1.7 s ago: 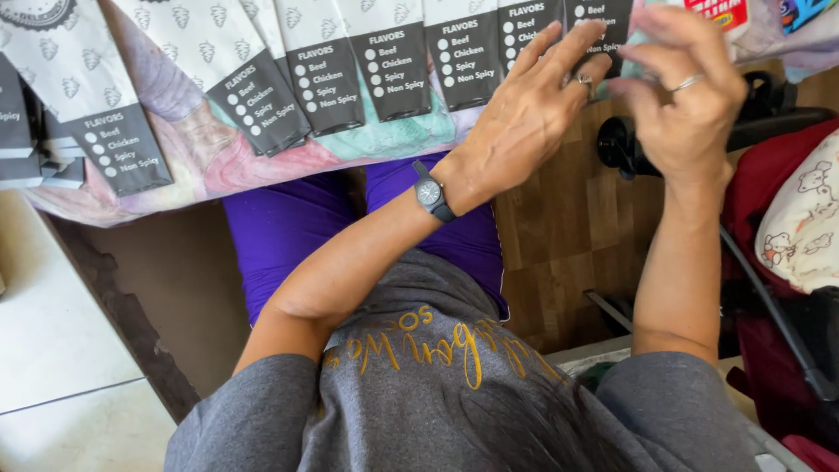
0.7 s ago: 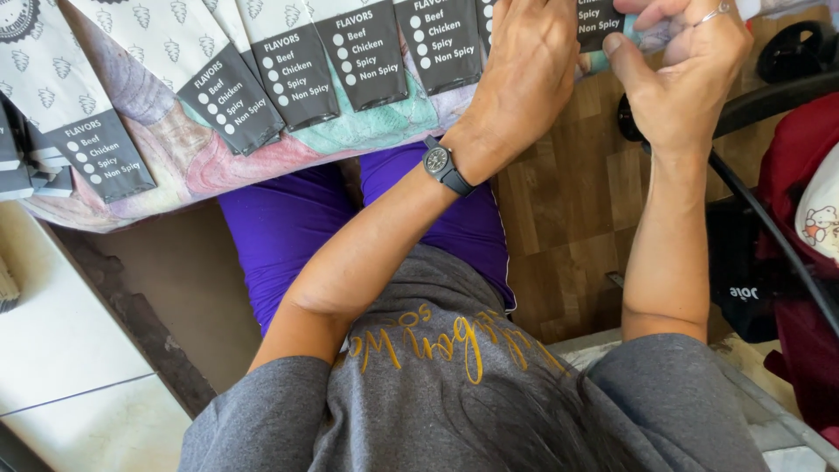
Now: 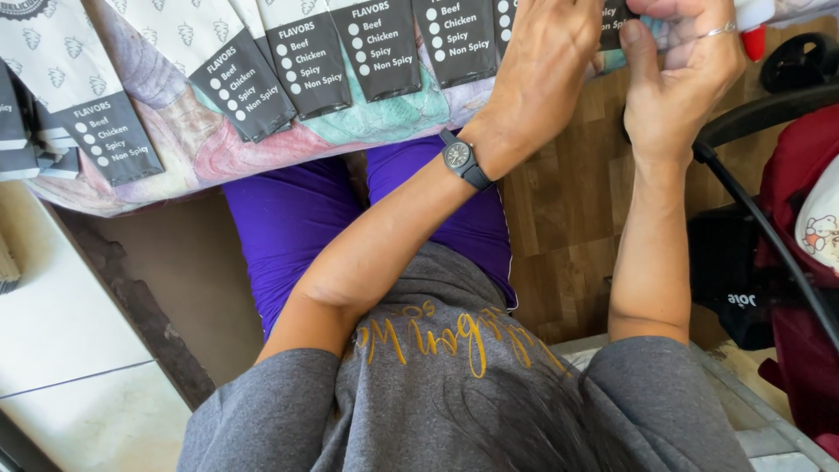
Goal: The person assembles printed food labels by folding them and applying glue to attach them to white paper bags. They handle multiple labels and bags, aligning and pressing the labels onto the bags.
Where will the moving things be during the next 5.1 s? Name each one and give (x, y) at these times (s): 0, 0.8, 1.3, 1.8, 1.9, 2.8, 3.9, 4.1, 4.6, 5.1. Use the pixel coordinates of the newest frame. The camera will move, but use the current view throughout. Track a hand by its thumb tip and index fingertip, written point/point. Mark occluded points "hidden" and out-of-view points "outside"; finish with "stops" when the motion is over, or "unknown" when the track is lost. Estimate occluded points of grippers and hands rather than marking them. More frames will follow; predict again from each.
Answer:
white paper bag with black flavors label: (613, 18) (625, 5) stops
white paper bag with black flavors label: (505, 24) (543, 24) (554, 31) (547, 33) (555, 26) (573, 8) stops
white paper bag with black flavors label: (456, 38) (456, 38) (456, 38) (456, 38) (456, 38) (477, 24) (493, 44) (494, 38) (510, 13) (524, 11)
white paper bag with black flavors label: (378, 46) (378, 46) (378, 46) (378, 46) (378, 46) (378, 46) (378, 46) (378, 46) (418, 15) (425, 43)
left hand: (567, 46)/(590, 31) (522, 69)/(524, 72) (519, 57)/(520, 67) (506, 64)/(527, 51) (536, 49)/(531, 49) (468, 80)/(479, 53) (466, 90)/(462, 71) (453, 86)/(469, 66) (493, 79)/(467, 19) (433, 96)/(440, 79)
right hand: (633, 12)/(649, 9) (560, 49)/(570, 48) (576, 41)/(585, 53) (573, 28)/(585, 27) (573, 23)/(586, 27) (494, 69)/(504, 51) (514, 46)/(524, 41) (534, 39)/(521, 34) (539, 28)/(516, 2) (463, 83)/(470, 74)

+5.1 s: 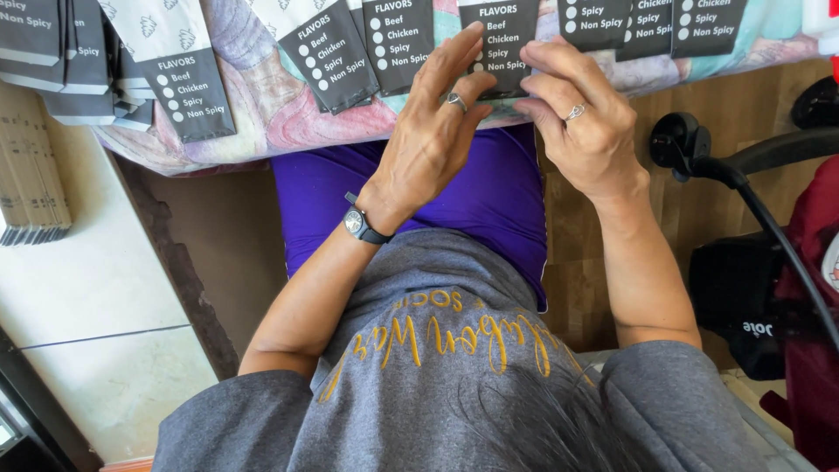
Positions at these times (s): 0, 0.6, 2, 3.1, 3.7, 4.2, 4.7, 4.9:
white paper bag with black flavors label: (499, 43) (500, 49) (517, 27) (525, 17) stops
white paper bag with black flavors label: (399, 43) (399, 43) (419, 14) (437, 54) (441, 59) (445, 49) (470, 36) (475, 22)
left hand: (482, 98)/(493, 81) (484, 90)/(480, 101) (474, 65)/(463, 22) (433, 110)/(428, 108) (429, 103)/(417, 85) (460, 83)/(432, 70) (340, 53)/(322, 14) (330, 52)/(319, 30)
right hand: (516, 88)/(526, 80) (532, 72)/(529, 86) (573, 59)/(531, 27) (473, 92)/(474, 97) (461, 83)/(475, 69) (475, 77)/(473, 68) (520, 70)/(474, 37) (442, 46)/(383, 9)

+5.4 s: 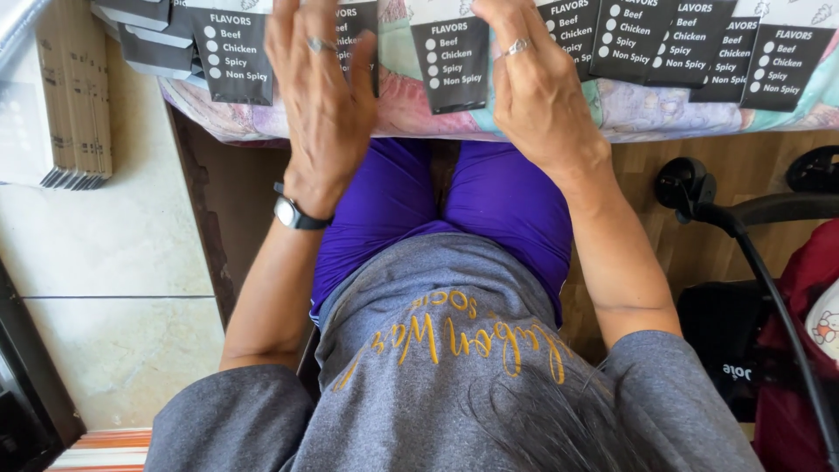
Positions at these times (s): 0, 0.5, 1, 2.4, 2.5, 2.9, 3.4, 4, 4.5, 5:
white paper bag with black flavors label: (450, 51) (461, 61) (463, 61) (469, 55) (470, 55) (531, 39) (541, 26) stops
white paper bag with black flavors label: (351, 39) (345, 44) (345, 44) (345, 44) (345, 44) (430, 23) (435, 52) (433, 59) stops
left hand: (370, 39)/outside (440, 124)/(441, 113) (433, 116)/(439, 111) (401, 89)/(425, 72) (397, 66)/(400, 38) (500, 84)/(471, 25) (420, 116)/(426, 83) (414, 117)/(414, 109) (414, 106)/(405, 83) (434, 96)/(410, 64)
right hand: (511, 42)/(475, 6) (468, 120)/(481, 103) (486, 108)/(486, 113) (496, 96)/(482, 80) (501, 97)/(473, 73) (564, 75)/(535, 28) (443, 107)/(450, 83) (458, 107)/(461, 112) (453, 97)/(465, 102) (465, 100)/(469, 96)

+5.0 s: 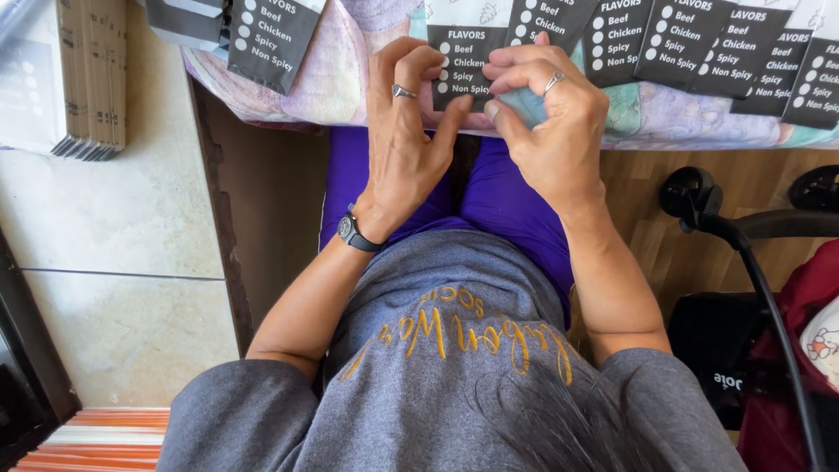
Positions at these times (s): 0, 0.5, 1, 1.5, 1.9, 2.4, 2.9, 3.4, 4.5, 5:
white paper bag with black flavors label: (465, 55) (470, 46) (668, 18) (668, 18) (668, 18) (668, 18) (668, 18) (668, 18) hidden hidden
white paper bag with black flavors label: (273, 43) (260, 33) (450, 46) (449, 56) (452, 58) (454, 54) (453, 57) (459, 46) (565, 15) (578, 32)
left hand: (459, 92)/(439, 57) (360, 28)/outside (483, 89)/(466, 12) (425, 110)/(431, 90) (429, 116)/(425, 108) (426, 103)/(426, 109) (423, 107)/(415, 78) (430, 96)/(409, 55) (575, 41)/outside (465, 84)/(454, 37)
right hand: (490, 99)/(496, 95) (507, 105)/(464, 88) (557, 103)/(513, 80) (458, 114)/(472, 97) (467, 117)/(472, 113) (481, 103)/(477, 114) (459, 99)/(473, 93) (489, 94)/(488, 92) (697, 23)/outside (782, 80)/(826, 69)

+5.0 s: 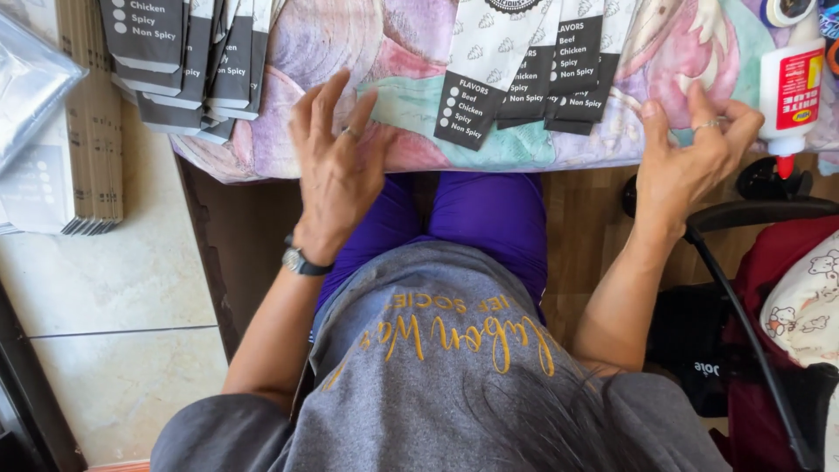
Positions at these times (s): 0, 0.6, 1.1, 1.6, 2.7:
white paper bag with black flavors label: (488, 63) (488, 63) (488, 63) (512, 64) (505, 32)
left hand: (397, 124)/(375, 89) (356, 132)/(347, 138) (398, 149)/(337, 133) (506, 71)/(466, 27) (391, 13)/(366, 6)
right hand: (665, 94)/(695, 83) (701, 125)/(710, 132) (589, 45)/(632, 70) (522, 60)/(592, 33) (590, 73)/(569, 22)

